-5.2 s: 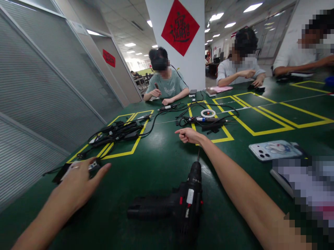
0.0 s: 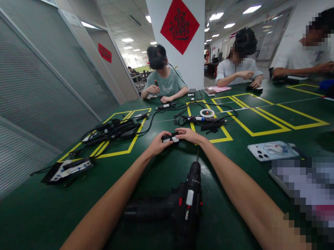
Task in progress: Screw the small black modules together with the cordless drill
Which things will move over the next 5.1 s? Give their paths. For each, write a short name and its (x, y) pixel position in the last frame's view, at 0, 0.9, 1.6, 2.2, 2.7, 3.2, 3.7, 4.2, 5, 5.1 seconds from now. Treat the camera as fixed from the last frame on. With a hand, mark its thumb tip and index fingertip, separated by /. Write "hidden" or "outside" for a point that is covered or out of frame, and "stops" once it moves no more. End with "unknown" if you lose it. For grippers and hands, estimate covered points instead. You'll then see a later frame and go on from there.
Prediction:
black and red cordless drill: (177, 206) (177, 206) (178, 205) (178, 202) (125, 152) (139, 144) (145, 149) (142, 151) stops
small black module with white labels: (171, 138) (172, 138) (172, 137) (172, 137) (172, 137) (174, 134) (175, 132) stops
left hand: (173, 142)/(172, 136) (173, 143)/(174, 138) (165, 223)/(179, 183) (170, 212)/(179, 187) (139, 157)/(137, 148) (149, 149)/(151, 142) (153, 155)/(156, 149) (148, 159)/(153, 153) stops
right hand: (176, 137)/(175, 130) (172, 140)/(174, 135) (173, 139)/(174, 132) (182, 122)/(181, 121) (175, 135)/(176, 127) (175, 135)/(177, 127) (177, 133)/(177, 125) stops

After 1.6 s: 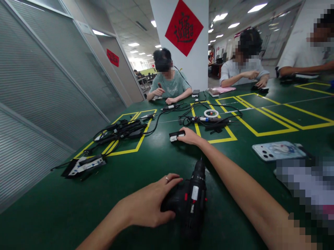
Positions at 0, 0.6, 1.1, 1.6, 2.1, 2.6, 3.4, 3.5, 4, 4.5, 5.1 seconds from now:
black and red cordless drill: (184, 201) (183, 198) (134, 150) (147, 143) (152, 147) (149, 149) (150, 150) (150, 150) (154, 153) stops
small black module with white labels: (177, 136) (177, 137) (177, 137) (179, 133) (180, 131) stops
left hand: (172, 215)/(185, 179) (176, 206)/(184, 184) (148, 154)/(146, 146) (156, 147)/(158, 141) (160, 153)/(162, 148) (156, 156)/(160, 151) (157, 157)/(161, 151) (157, 157)/(161, 151) (164, 158)/(166, 154) stops
right hand: (178, 138)/(179, 132) (187, 122)/(186, 121) (180, 135)/(181, 127) (180, 135)/(181, 127) (181, 132)/(182, 126) stops

